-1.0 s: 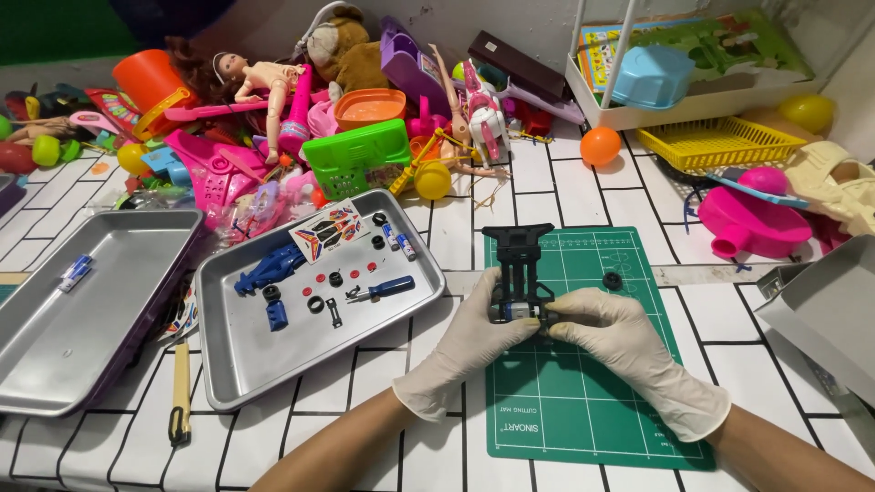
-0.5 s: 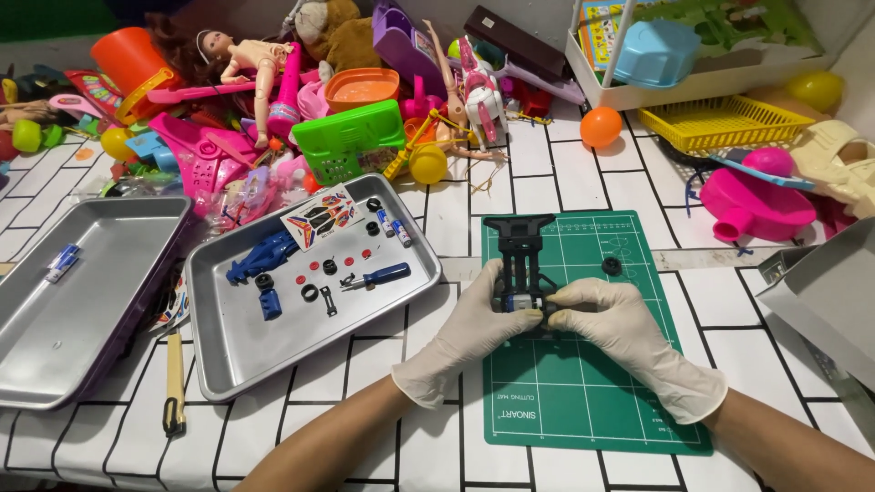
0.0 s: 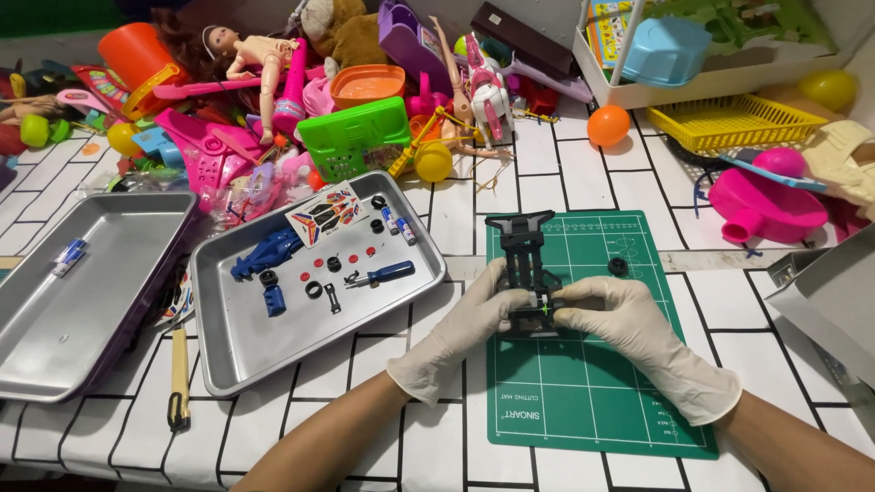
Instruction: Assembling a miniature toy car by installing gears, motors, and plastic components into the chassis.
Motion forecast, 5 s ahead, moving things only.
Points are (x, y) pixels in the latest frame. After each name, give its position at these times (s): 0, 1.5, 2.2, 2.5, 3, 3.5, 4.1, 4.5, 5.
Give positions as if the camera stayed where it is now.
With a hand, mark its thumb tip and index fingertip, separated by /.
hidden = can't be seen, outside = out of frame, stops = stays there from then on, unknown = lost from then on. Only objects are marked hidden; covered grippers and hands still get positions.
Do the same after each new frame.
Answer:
black toy car chassis with motor: (525, 268) (524, 269) (524, 270) (520, 266) (522, 269) (529, 270) (540, 276) (548, 271) (547, 269)
small black wheel: (334, 264) (334, 264) (334, 264) (334, 264) (334, 264) (334, 264) (334, 264) (334, 264) (412, 280)
left hand: (532, 296)/(531, 272) (548, 320)/(534, 272) (545, 322)/(533, 273) (543, 312)/(529, 272) (529, 296)/(528, 267) (534, 302)/(533, 269) (542, 305)/(535, 253) (441, 242)/(435, 222) (331, 270)/(345, 260)
right hand: (551, 319)/(557, 292) (546, 320)/(548, 302) (550, 311)/(551, 305) (556, 298)/(552, 294) (555, 308)/(552, 289) (556, 306)/(553, 280) (556, 313)/(550, 292) (562, 308)/(556, 287) (566, 304)/(558, 282)

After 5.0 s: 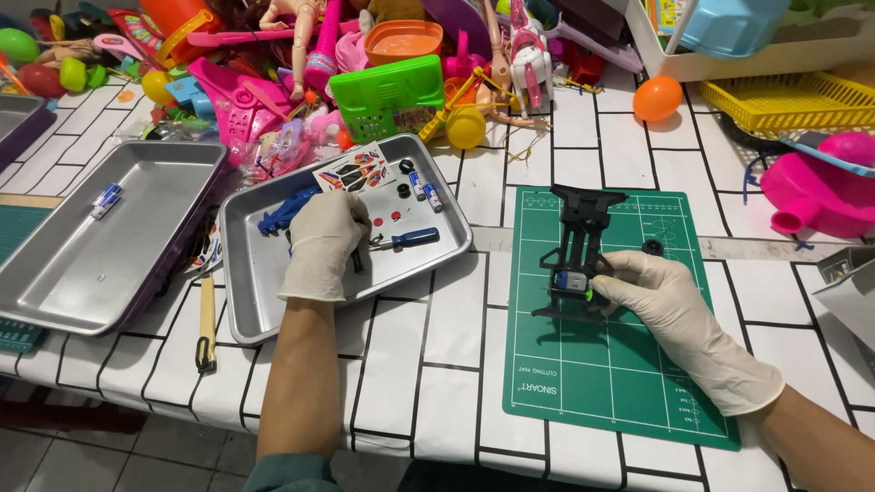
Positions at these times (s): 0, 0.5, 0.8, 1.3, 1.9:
small black wheel: (438, 248) (533, 275) stops
left hand: (355, 234)/(369, 225) (531, 287)/(543, 266) (531, 280)/(541, 259) (531, 287)/(540, 265) (534, 290)/(542, 264)

